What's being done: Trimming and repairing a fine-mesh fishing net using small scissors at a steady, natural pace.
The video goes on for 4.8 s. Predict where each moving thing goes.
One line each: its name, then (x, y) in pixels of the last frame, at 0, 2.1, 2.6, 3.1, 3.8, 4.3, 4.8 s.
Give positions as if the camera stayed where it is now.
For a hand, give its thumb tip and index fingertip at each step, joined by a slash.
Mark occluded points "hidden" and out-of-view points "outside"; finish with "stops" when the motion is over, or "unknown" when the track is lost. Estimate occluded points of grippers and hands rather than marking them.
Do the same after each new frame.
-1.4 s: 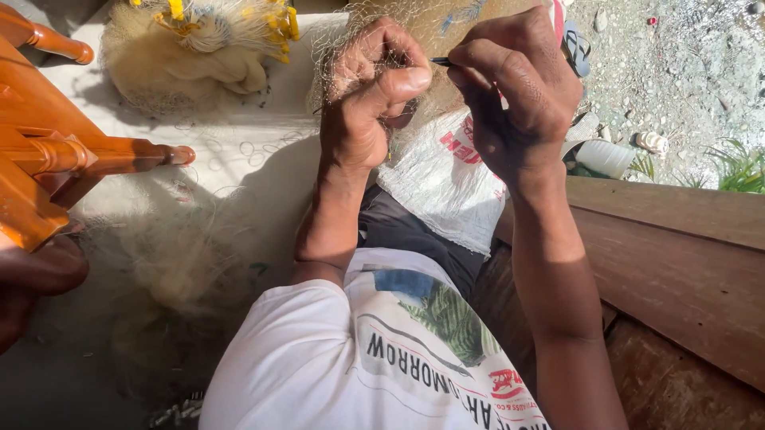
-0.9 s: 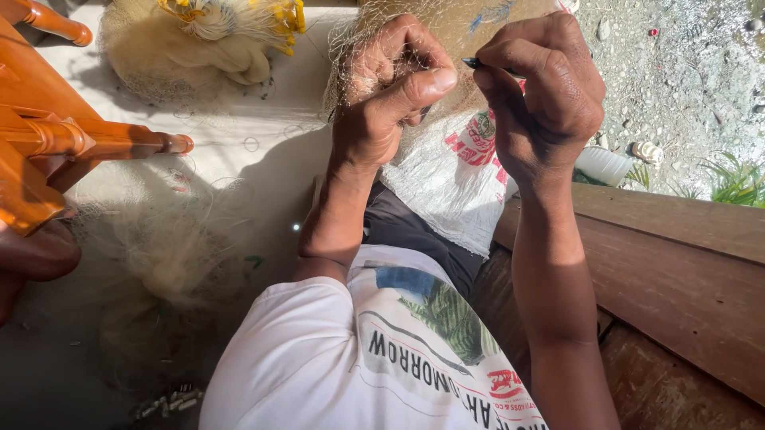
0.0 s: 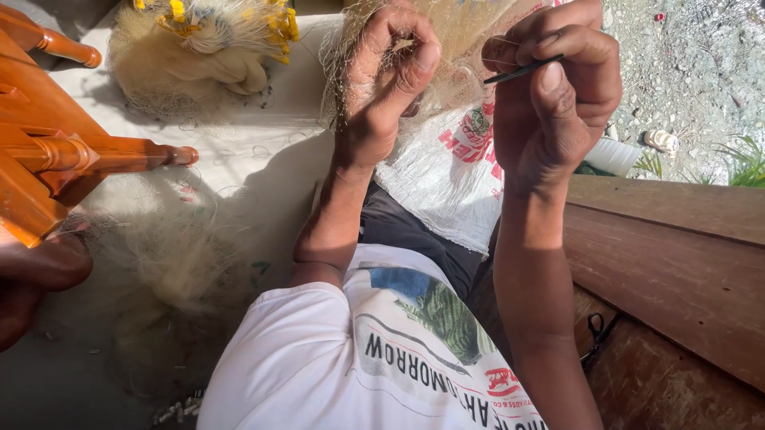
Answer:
fine-mesh fishing net: (400, 54) (366, 77) (373, 84) (375, 87) (393, 74) (422, 64) (404, 80)
small black scissors: (524, 70) hidden hidden hidden (544, 98) (519, 79) (505, 80)
left hand: (435, 58)/(434, 44) (407, 73)/(394, 62) (427, 89)/(409, 82) (426, 106)/(411, 94) (442, 96)/(437, 70) (442, 82)/(432, 73) (401, 73)/(397, 58)

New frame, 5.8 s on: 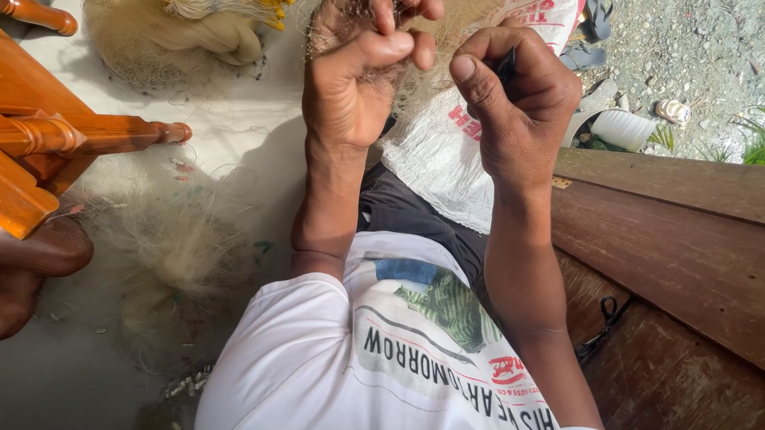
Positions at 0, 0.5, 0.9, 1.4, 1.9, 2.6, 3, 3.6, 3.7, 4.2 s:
fine-mesh fishing net: (388, 50) (378, 52) (373, 54) (363, 53) (362, 54) (369, 36) (383, 38) (402, 39) (402, 38) (384, 42)
small black scissors: (507, 67) (487, 82) (491, 77) (490, 45) (490, 37) (499, 24) (518, 24) (543, 34) (545, 27) (522, 32)
left hand: (400, 46)/(386, 42) (365, 73)/(351, 53) (372, 66)/(354, 48) (375, 66)/(360, 46) (383, 49)/(370, 38) (419, 44)/(406, 19) (440, 58)/outside (460, 47)/(470, 10) (462, 50)/(471, 21) (430, 26)/outside
right hand: (460, 62)/(466, 64) (440, 84)/(446, 77) (449, 80)/(453, 66) (458, 45)/(449, 41) (465, 41)/(455, 42) (479, 36)/(466, 36) (482, 31)/(473, 28) (516, 31)/(498, 22) (522, 23)/(508, 19) (477, 51)/(475, 46)

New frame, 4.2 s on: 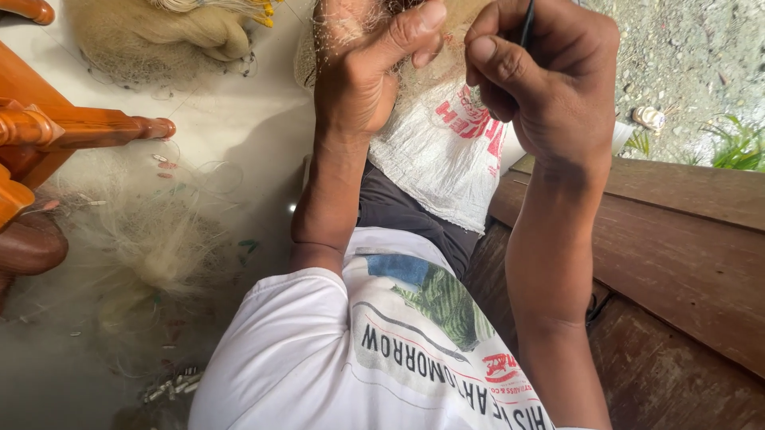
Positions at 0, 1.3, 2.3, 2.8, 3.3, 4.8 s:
fine-mesh fishing net: (388, 33) (368, 42) (369, 39) (365, 41) (366, 42) (360, 39)
small black scissors: (526, 30) (520, 27) (509, 25) (509, 25) (540, 21) (552, 15)
left hand: (435, 20)/outside (430, 42)/(388, 31) (434, 58)/(418, 29) (436, 60)/(426, 1) (444, 45)/(449, 12) (444, 47)/(447, 33)
right hand: (482, 47)/(479, 42) (471, 35)/(465, 33) (463, 33)/(457, 34) (462, 34)/(459, 35) (479, 14)/(474, 19) (481, 26)/(480, 24)

